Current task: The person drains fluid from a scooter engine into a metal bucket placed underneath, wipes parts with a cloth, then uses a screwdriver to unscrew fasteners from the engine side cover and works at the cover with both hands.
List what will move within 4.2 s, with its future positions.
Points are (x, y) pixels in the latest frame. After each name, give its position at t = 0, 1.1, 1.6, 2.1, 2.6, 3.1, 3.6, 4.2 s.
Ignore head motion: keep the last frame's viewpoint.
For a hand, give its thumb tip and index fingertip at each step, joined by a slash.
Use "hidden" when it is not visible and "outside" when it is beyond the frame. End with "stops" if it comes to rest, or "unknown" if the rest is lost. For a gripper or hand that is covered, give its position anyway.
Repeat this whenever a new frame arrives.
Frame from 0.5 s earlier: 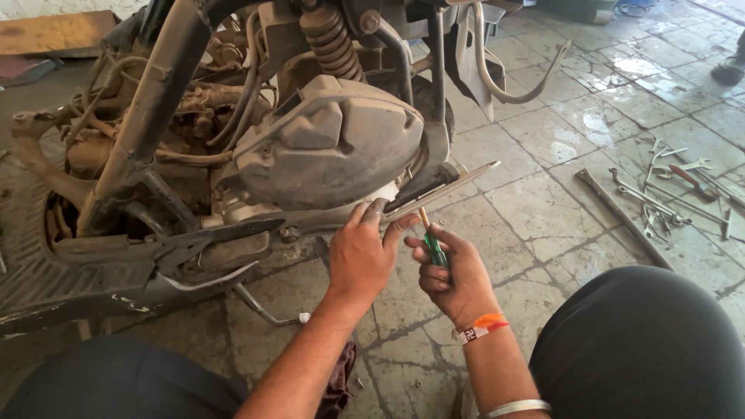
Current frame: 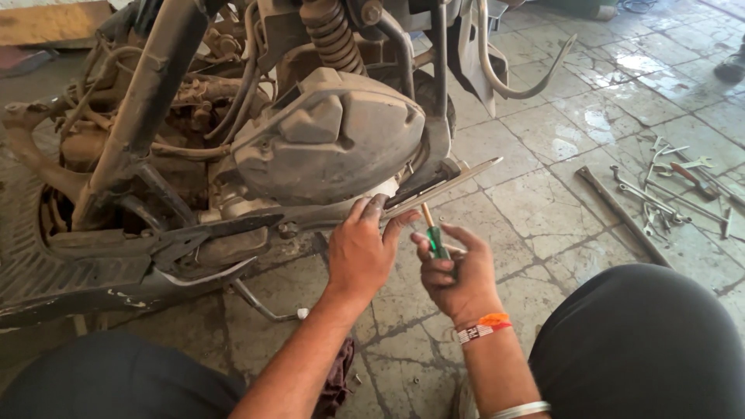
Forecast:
right hand: (447, 223)/(423, 234) (435, 228)/(433, 234) (437, 230)/(436, 229) (439, 228)/(427, 235) (440, 223)/(428, 235) (432, 233)/(430, 236) stops

